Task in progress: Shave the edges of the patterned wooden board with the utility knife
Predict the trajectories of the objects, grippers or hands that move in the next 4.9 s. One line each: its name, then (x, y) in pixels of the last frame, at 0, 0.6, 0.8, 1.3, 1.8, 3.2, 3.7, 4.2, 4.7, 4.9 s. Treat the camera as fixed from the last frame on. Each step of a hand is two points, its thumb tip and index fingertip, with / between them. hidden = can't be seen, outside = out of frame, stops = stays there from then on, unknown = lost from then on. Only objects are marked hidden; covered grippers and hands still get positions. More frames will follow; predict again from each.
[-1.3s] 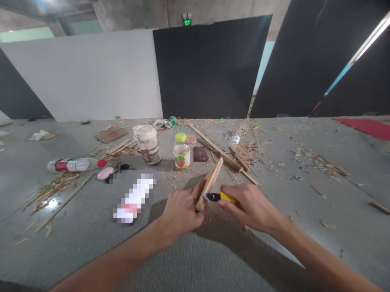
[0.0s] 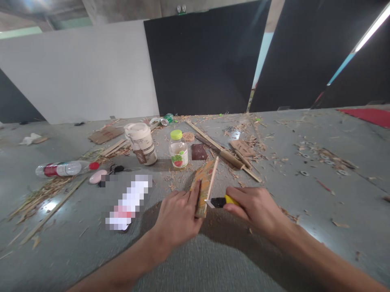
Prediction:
patterned wooden board: (205, 186) (205, 185) (204, 185) (209, 193) (207, 188) (207, 194) (206, 193) (206, 192) (206, 195) (207, 195)
yellow and black utility knife: (227, 201) (228, 197) (227, 197) (238, 177) (228, 193) (239, 180) (229, 208) (235, 192) (238, 177) (239, 177)
left hand: (196, 211)/(198, 180) (197, 209)/(197, 180) (196, 210)/(197, 180) (198, 219)/(201, 187) (197, 212)/(198, 183) (192, 222)/(199, 189) (192, 221)/(198, 187) (192, 220)/(199, 187) (192, 224)/(199, 190) (192, 223)/(199, 190)
right hand: (223, 206)/(235, 208) (223, 202)/(236, 203) (222, 203)/(235, 204) (234, 177)/(246, 187) (225, 195)/(238, 204) (235, 179)/(248, 189) (223, 209)/(239, 213) (229, 196)/(242, 199) (233, 179)/(245, 184) (233, 179)/(244, 183)

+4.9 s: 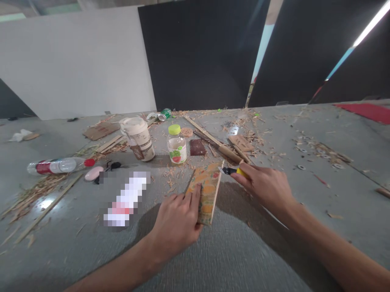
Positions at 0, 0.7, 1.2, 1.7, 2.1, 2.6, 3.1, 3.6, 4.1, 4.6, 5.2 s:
patterned wooden board: (206, 191) (215, 200) (207, 190) (208, 190) (208, 190) (207, 186) stops
yellow and black utility knife: (238, 172) (266, 152) (227, 199) (231, 192) (235, 179) (222, 208) (230, 184) (229, 189) (223, 202) (229, 182) (239, 165)
left hand: (192, 218)/(198, 185) (198, 230)/(206, 194) (200, 209)/(202, 186) (200, 213)/(204, 187) (200, 209)/(204, 187) (201, 212)/(202, 183) (198, 205)/(201, 182) (200, 206)/(202, 182) (198, 208)/(200, 179) stops
right hand: (232, 173)/(243, 177) (266, 151)/(272, 167) (222, 202)/(235, 207) (228, 193)/(240, 195) (227, 183)/(240, 190) (216, 216)/(230, 212) (225, 187)/(239, 192) (222, 193)/(236, 199) (217, 207)/(231, 207) (223, 187)/(234, 188) (238, 163)/(247, 172)

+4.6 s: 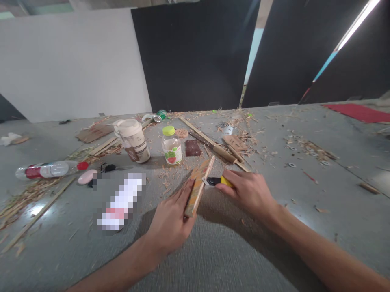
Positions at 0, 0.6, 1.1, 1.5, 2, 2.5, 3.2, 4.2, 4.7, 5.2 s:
yellow and black utility knife: (222, 181) (233, 164) (228, 175) (211, 204) (209, 201) (224, 174) (219, 189) (225, 175) (244, 160) (215, 199)
left hand: (190, 209)/(195, 182) (192, 209)/(196, 182) (193, 205)/(198, 182) (195, 207)/(199, 181) (194, 205)/(198, 182) (194, 207)/(197, 182) (193, 206)/(200, 191) (196, 207)/(198, 183) (193, 206)/(199, 192) (193, 209)/(197, 182)
right hand: (216, 186)/(228, 187) (231, 162)/(240, 171) (223, 175)/(235, 185) (205, 216)/(217, 210) (207, 210)/(216, 208) (222, 177)/(230, 181) (215, 194)/(225, 199) (220, 180)/(229, 184) (239, 164)/(249, 175) (214, 200)/(224, 202)

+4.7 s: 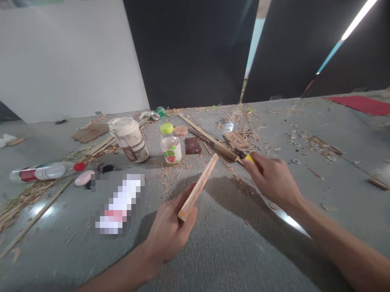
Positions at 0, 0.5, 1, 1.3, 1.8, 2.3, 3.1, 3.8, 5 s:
patterned wooden board: (198, 187) (200, 187) (203, 183) (208, 200) (199, 191) (199, 186) (195, 189) (193, 189) (192, 184)
yellow and black utility knife: (247, 158) (217, 201) (225, 178) (272, 144) (232, 177) (219, 200) (224, 193) (233, 172) (224, 181)
left hand: (194, 208)/(200, 193) (195, 211)/(198, 182) (197, 205)/(199, 179) (197, 221)/(200, 191) (192, 212)/(198, 186) (187, 212)/(193, 182) (180, 215)/(188, 182) (176, 215)/(186, 183) (181, 209)/(185, 181)
right hand: (242, 163)/(253, 174) (216, 202)/(227, 203) (221, 185)/(232, 183) (262, 149)/(270, 161) (228, 182)/(239, 187) (215, 210)/(227, 209) (221, 199)/(233, 199) (230, 176)/(240, 182) (220, 186)/(233, 185)

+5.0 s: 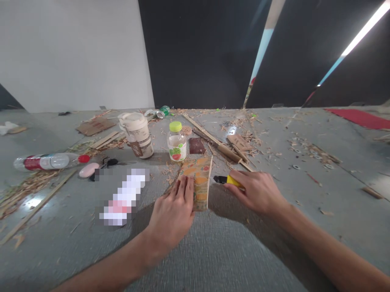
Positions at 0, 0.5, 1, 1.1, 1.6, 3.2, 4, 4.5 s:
patterned wooden board: (197, 182) (212, 199) (199, 181) (199, 181) (198, 181) (202, 177) stops
yellow and black utility knife: (229, 180) (262, 155) (221, 194) (221, 197) (222, 192) (211, 205) (235, 164) (217, 196)
left hand: (185, 205)/(190, 178) (189, 226)/(203, 189) (181, 206)/(192, 176) (181, 207)/(192, 177) (185, 206)/(193, 178) (187, 202)/(197, 176) (198, 198)/(199, 178) (195, 197)/(196, 187)
right hand: (225, 185)/(236, 185) (252, 158)/(264, 170) (218, 200)/(228, 203) (217, 203)/(227, 205) (219, 200)/(229, 199) (215, 214)/(215, 211) (238, 169)/(239, 171) (222, 203)/(221, 203)

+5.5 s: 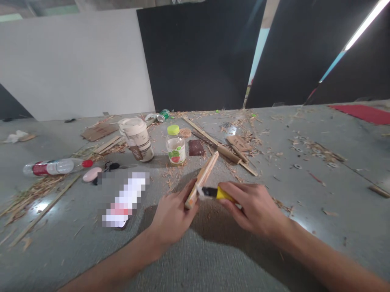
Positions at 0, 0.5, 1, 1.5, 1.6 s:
yellow and black utility knife: (218, 193) (214, 200) (223, 183) stops
right hand: (223, 197)/(226, 198) (218, 206)/(222, 208) (226, 188)/(227, 188) (226, 187)/(225, 184) (225, 187)/(226, 184)

